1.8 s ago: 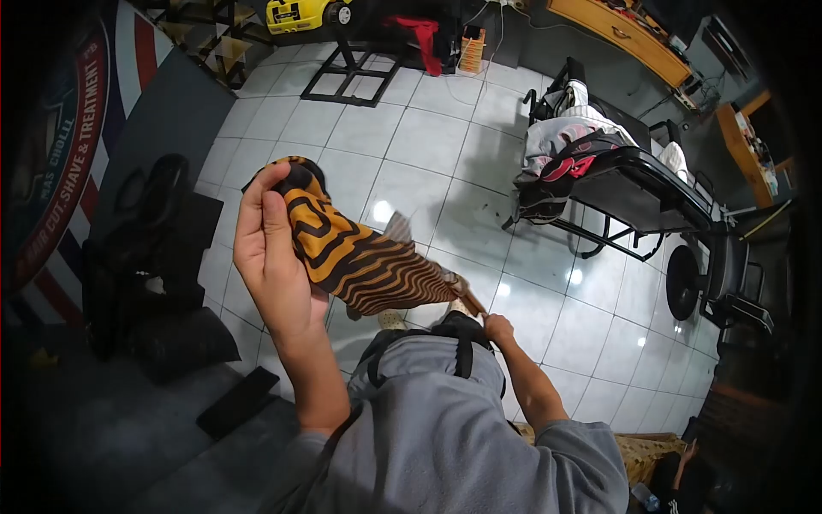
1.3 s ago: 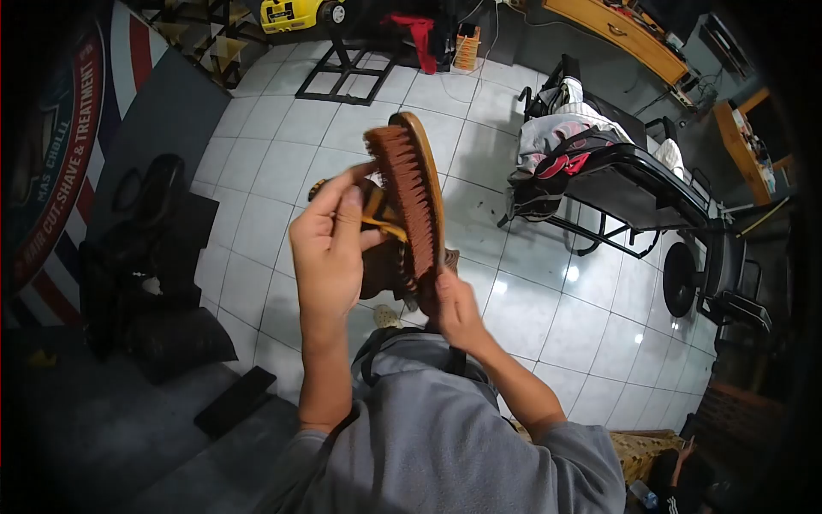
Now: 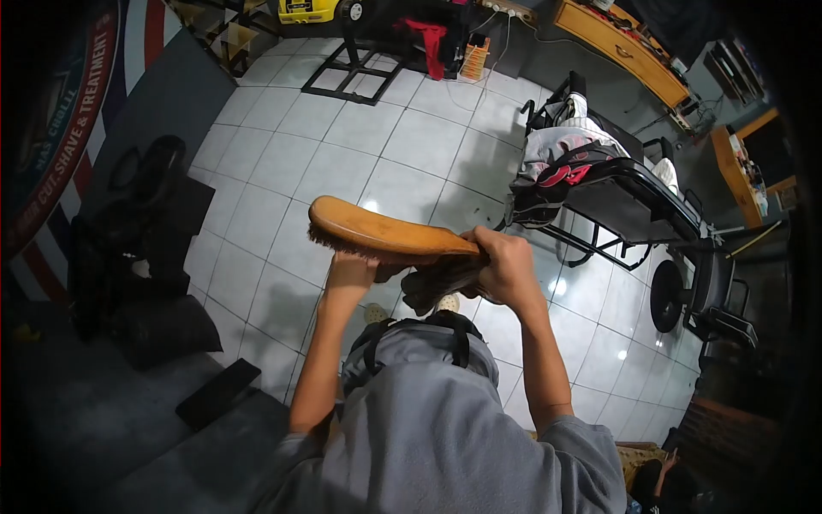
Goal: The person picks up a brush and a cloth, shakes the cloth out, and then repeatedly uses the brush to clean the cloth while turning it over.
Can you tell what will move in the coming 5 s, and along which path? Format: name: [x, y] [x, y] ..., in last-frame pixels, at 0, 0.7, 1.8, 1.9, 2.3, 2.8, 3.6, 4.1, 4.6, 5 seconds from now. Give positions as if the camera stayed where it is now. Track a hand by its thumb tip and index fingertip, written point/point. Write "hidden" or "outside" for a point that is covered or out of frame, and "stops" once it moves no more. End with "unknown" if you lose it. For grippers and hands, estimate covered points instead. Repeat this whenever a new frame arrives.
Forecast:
black and gold patterned cloth: [434, 280] [476, 250] [452, 244] [444, 240] [420, 240] [429, 236] [414, 240] [361, 205] [394, 228] [373, 243]
wooden hand brush: [388, 235] [568, 152] [523, 180] [464, 204] [467, 285] [461, 202] [489, 183] [440, 307] [474, 182] [445, 301]
left hand: [379, 254]/[375, 236] [451, 197]/[443, 222] [438, 203]/[433, 221] [437, 191]/[440, 211] [394, 171]/[414, 200] [402, 161]/[413, 186] [376, 177]/[376, 205] [296, 153]/[324, 147] [340, 173]/[360, 172] [311, 171]/[333, 171]
right hand: [472, 264]/[469, 243] [557, 214]/[542, 229] [519, 231]/[503, 253] [476, 255]/[466, 271] [474, 297]/[481, 312] [463, 265]/[445, 263] [487, 244]/[474, 267] [447, 302]/[458, 312] [473, 250]/[461, 272] [448, 302]/[459, 311]

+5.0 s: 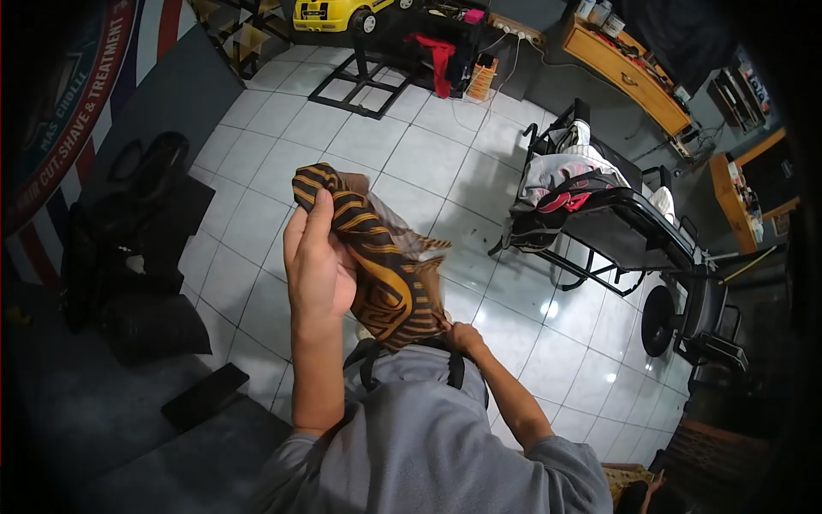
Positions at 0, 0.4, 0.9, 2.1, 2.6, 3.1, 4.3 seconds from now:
black and gold patterned cloth: [383, 267] [413, 272] [417, 257] [418, 272] [417, 271] [446, 281] [393, 225]
wooden hand brush: [441, 321] [470, 231] [455, 185] [490, 203] [489, 190] [447, 204] [401, 301]
left hand: [326, 191]/[347, 192] [383, 220]/[394, 217] [420, 234]/[419, 220] [368, 247]/[390, 228] [351, 255]/[367, 234] [421, 249]/[424, 241] [357, 169]/[355, 152]
right hand: [443, 322]/[453, 332] [468, 281]/[473, 297] [436, 275]/[445, 263] [512, 281]/[516, 275] [498, 277]/[504, 273] [488, 269]/[478, 285] [427, 309]/[433, 326]

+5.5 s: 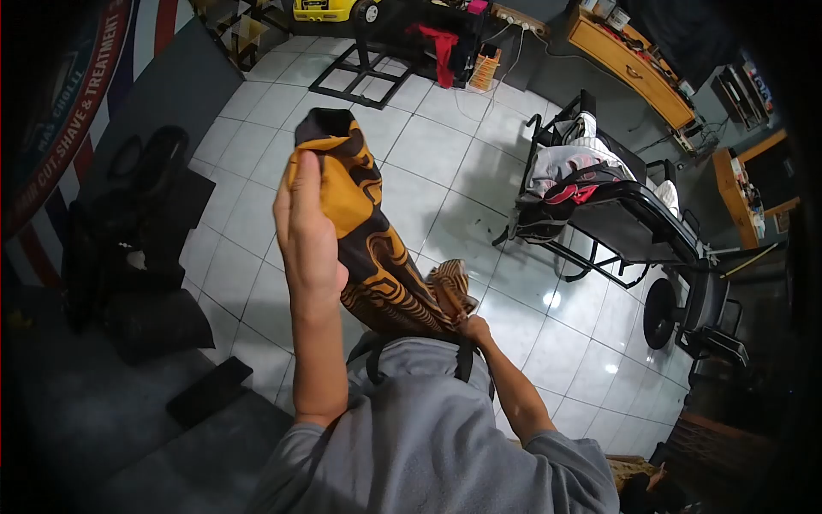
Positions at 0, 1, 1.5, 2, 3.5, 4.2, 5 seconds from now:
black and gold patterned cloth: [370, 244] [351, 223] [346, 213] [348, 254] [317, 227] [361, 204] [402, 234]
wooden hand brush: [452, 301] [447, 284] [391, 257] [478, 311] [516, 283] [446, 196] [495, 229]
left hand: [311, 153]/[340, 145] [240, 165]/[256, 136] [281, 180]/[294, 154] [234, 186]/[253, 162] [201, 171]/[218, 148] [287, 164]/[299, 142] [357, 146]/[370, 135]
right hand: [460, 306]/[463, 321] [458, 300]/[462, 316] [413, 285]/[409, 291] [484, 317]/[479, 330] [509, 306]/[505, 316] [444, 259]/[430, 264] [496, 264]/[484, 279]

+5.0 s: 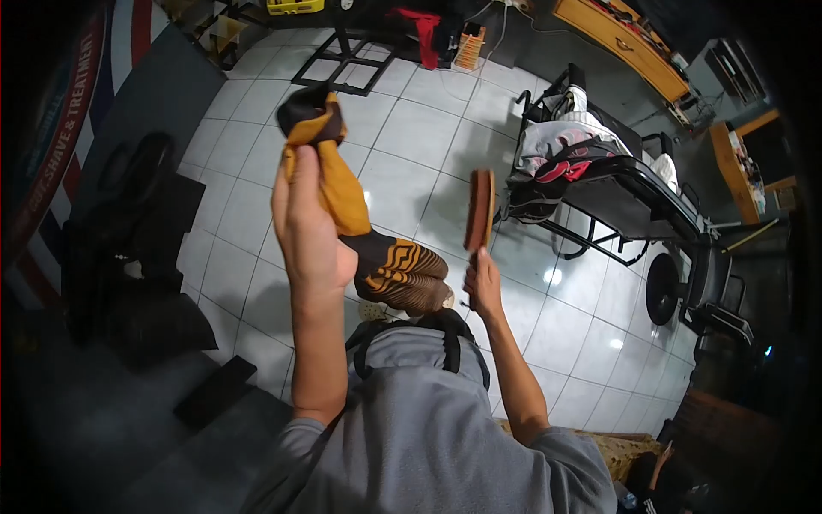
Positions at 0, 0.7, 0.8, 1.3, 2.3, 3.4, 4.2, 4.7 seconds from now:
black and gold patterned cloth: [360, 238] [337, 232] [347, 234] [384, 230] [296, 281] [279, 363] [303, 242] [308, 244]
wooden hand brush: [480, 215] [454, 301] [459, 282] [391, 244] [415, 296] [474, 289] [460, 306] [481, 273]
left hand: [301, 149]/[318, 134] [247, 169]/[276, 140] [274, 160]/[306, 141] [374, 222]/[379, 198] [235, 264]/[253, 249] [171, 356]/[185, 347] [252, 219]/[214, 188] [189, 224]/[175, 195]
right hand: [483, 251]/[472, 267] [456, 307]/[466, 313] [463, 293]/[467, 308] [410, 256]/[404, 262] [429, 299]/[441, 305] [478, 299]/[487, 308] [469, 314]/[481, 321] [486, 296]/[496, 292]

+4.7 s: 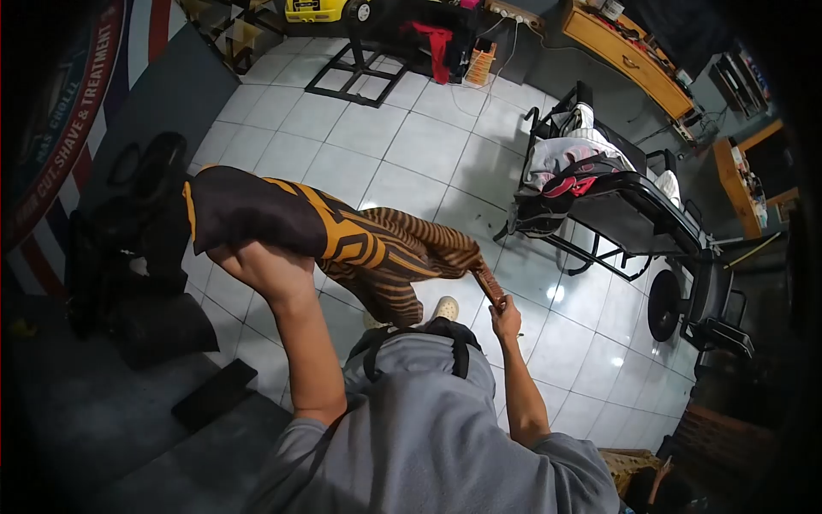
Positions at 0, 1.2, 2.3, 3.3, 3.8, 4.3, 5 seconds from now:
black and gold patterned cloth: [337, 239] [382, 211] [363, 228] [393, 275] [403, 294] [401, 270] [412, 284]
wooden hand brush: [488, 284] [382, 290] [409, 290] [427, 245] [477, 234] [486, 202] [479, 318]
left hand: [221, 210]/[207, 182] [345, 173]/[349, 148] [303, 180]/[331, 170] [387, 236]/[375, 233] [328, 271]/[328, 240] [292, 240]/[298, 228] [335, 352]/[338, 347]
right hand: [493, 306]/[503, 302] [408, 301]/[393, 266] [427, 307]/[433, 304] [413, 288]/[413, 280] [477, 293]/[495, 271] [520, 246]/[520, 230] [486, 349]/[493, 352]

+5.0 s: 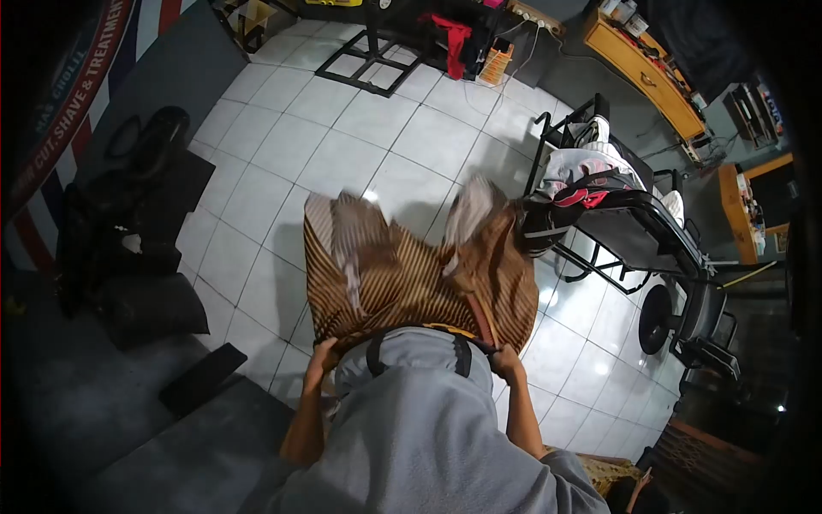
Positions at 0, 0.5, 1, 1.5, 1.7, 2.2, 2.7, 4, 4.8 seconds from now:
black and gold patterned cloth: [417, 283] [421, 233] [406, 306] [421, 232] [402, 262] [405, 276] [456, 293] [381, 310] [424, 239]
wooden hand brush: [482, 321] [638, 302] [495, 282] [528, 264] [451, 324] [572, 243] [600, 285] [417, 267] [617, 167]
left hand: [333, 346]/[337, 341] [277, 218]/[269, 192] [327, 316]/[330, 317] [345, 263]/[340, 237] [338, 331]/[336, 333] [323, 235]/[321, 228] [414, 267]/[427, 271] [384, 295]/[390, 281] [252, 187]/[269, 153]
right hand: [486, 353]/[493, 355] [579, 248]/[593, 234] [503, 317]/[501, 314] [529, 279]/[533, 260] [478, 335]/[483, 330] [503, 292]/[500, 274] [510, 313]/[506, 287] [443, 319]/[435, 299] [600, 213]/[607, 200]

